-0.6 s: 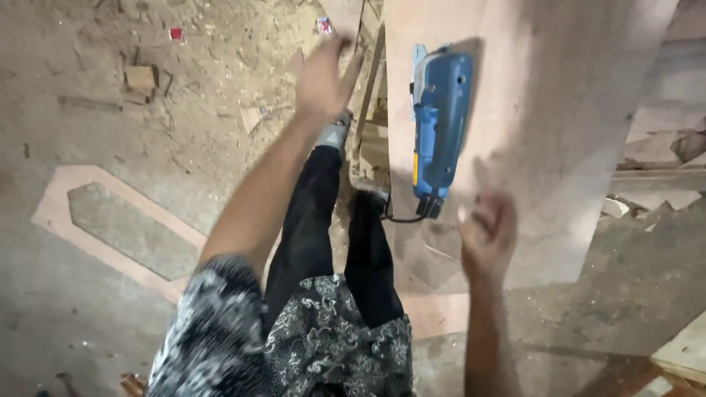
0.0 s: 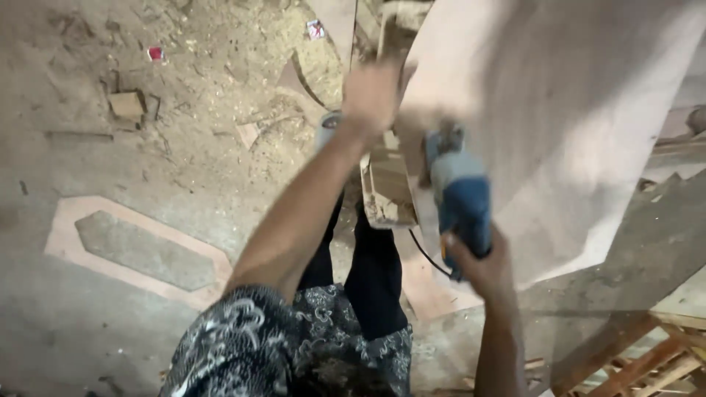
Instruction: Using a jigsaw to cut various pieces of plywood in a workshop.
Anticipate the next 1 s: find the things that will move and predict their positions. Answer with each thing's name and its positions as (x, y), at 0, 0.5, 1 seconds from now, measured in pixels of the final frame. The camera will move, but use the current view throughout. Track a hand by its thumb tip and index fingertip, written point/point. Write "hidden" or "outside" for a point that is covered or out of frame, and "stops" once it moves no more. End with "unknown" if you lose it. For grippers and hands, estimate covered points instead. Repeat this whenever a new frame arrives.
blue electric jigsaw: (460, 198) (415, 219) (427, 193)
large plywood sheet: (535, 132) (476, 138) (463, 128)
left hand: (414, 72)/(396, 77) (344, 136)/(336, 143) (297, 209)/(300, 204)
right hand: (445, 241)/(454, 232) (413, 272)/(421, 251) (415, 232)/(428, 216)

